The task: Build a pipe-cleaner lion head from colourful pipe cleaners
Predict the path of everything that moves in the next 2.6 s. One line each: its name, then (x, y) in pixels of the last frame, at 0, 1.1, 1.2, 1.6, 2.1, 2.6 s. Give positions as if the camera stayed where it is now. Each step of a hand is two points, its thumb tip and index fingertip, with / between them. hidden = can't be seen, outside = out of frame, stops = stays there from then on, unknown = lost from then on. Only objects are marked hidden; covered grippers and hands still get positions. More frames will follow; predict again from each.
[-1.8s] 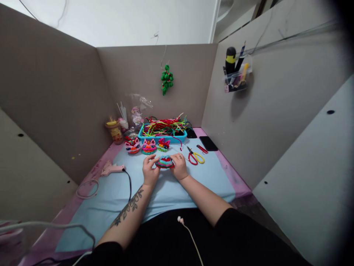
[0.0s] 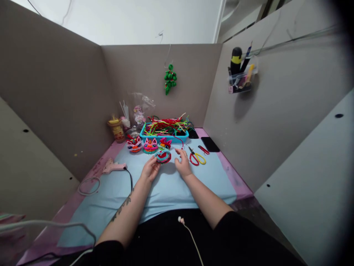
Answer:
left hand: (157, 158)/(157, 154) (165, 161)/(163, 153) (164, 160)/(163, 153) (165, 160)/(164, 153) (164, 159)/(161, 153) (167, 160)/(156, 152)
right hand: (176, 158)/(175, 149) (171, 159)/(171, 154) (171, 159)/(171, 154) (172, 157)/(172, 157) stops

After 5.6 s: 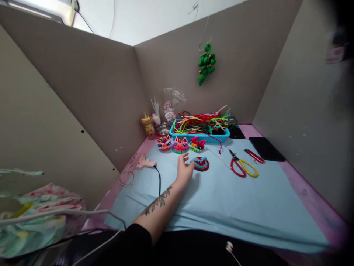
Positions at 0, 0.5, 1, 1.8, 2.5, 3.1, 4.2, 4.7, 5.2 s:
white pipe cleaner: hidden hidden hidden (185, 105) (193, 103) (198, 100) (196, 147) (197, 168) (197, 166)

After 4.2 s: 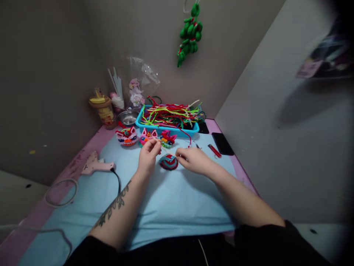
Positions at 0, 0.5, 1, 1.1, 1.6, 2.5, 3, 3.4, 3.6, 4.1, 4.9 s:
white pipe cleaner: (168, 151) (166, 172) (166, 169) (166, 169) (172, 128) (163, 120) (163, 120) (163, 120) (163, 120) hidden hidden
purple pipe cleaner: hidden hidden hidden hidden hidden hidden (173, 83) (188, 84) (199, 74) (187, 75) (179, 85)
left hand: (160, 144)/(159, 143) (158, 159)/(156, 155) (159, 157)/(158, 154) (159, 157)/(158, 154) (157, 159)/(155, 150) (161, 171)/(167, 163) (162, 171)/(168, 163) (160, 168)/(165, 163) (160, 168)/(165, 163) (157, 164)/(161, 161) (153, 158)/(155, 154)
right hand: (179, 159)/(177, 160) (176, 170)/(175, 171) (176, 164)/(174, 163) (175, 164)/(174, 163) (183, 131)/(181, 131) (160, 107)/(158, 105) (169, 83)/(168, 85) (193, 67)/(190, 74) (214, 57)/(204, 64) (206, 63)/(201, 69) (206, 82)/(201, 86)

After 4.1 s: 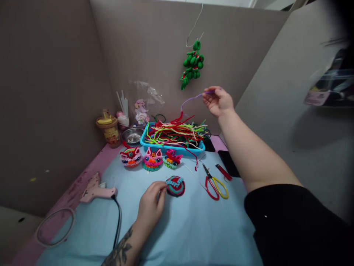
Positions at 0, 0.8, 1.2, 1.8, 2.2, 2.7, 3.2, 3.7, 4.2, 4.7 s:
purple pipe cleaner: (193, 98) (189, 112) (175, 194) (176, 202) (177, 195) (181, 203) (183, 201) (186, 203) (138, 232) (123, 233)
translucent glue stick: (194, 176) (194, 176) hidden hidden hidden hidden hidden hidden hidden (195, 169)
left hand: (164, 191)/(168, 188) (160, 185)/(162, 179) (152, 186)/(151, 177) (155, 187)/(157, 176) (154, 181)/(153, 180) (165, 189)/(164, 186) (165, 189)/(165, 187) (162, 188)/(161, 180) (182, 216)/(185, 200) (168, 192)/(170, 186)
right hand: (211, 88)/(207, 93) (217, 111)/(212, 114) (204, 189)/(198, 191) (207, 192)/(203, 192) (209, 185)/(205, 186) (211, 180)/(207, 182) (214, 181)/(210, 182) (218, 182)/(213, 183) (184, 214)/(180, 207) (196, 178)/(196, 174)

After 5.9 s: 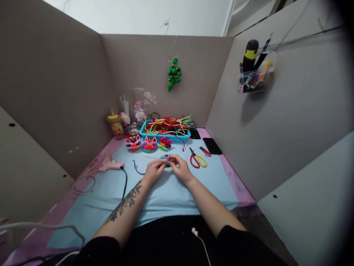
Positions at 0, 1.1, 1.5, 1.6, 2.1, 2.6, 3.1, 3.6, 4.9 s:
translucent glue stick: (157, 158) (185, 142) (175, 149) (176, 149) (195, 140) (199, 127) (201, 120) (179, 124) (180, 126)
left hand: (165, 163)/(168, 164) (163, 128)/(164, 127) (180, 128)/(180, 128) (181, 126)/(180, 127) (184, 122)/(183, 123) (167, 115)/(168, 114) (165, 133)/(172, 136) (166, 135)/(170, 138) (152, 128)/(152, 128)
right hand: (171, 162)/(169, 158) (192, 152)/(191, 150) (188, 156)/(185, 153) (189, 156)/(186, 153) (195, 146)/(193, 146) (189, 134)/(188, 134) (189, 130)/(188, 129) (176, 136)/(175, 130) (176, 136)/(175, 132)

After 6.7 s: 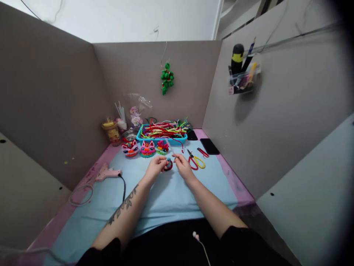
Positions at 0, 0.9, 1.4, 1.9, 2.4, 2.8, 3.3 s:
translucent glue stick: hidden (162, 160) (160, 159) (158, 157) (156, 155) (158, 157) (159, 160)
light blue pipe cleaner: (145, 176) (125, 198) (124, 200) (124, 199) (123, 199) (124, 201) (125, 204)
left hand: (170, 160)/(167, 159) (170, 164)/(171, 165) stops

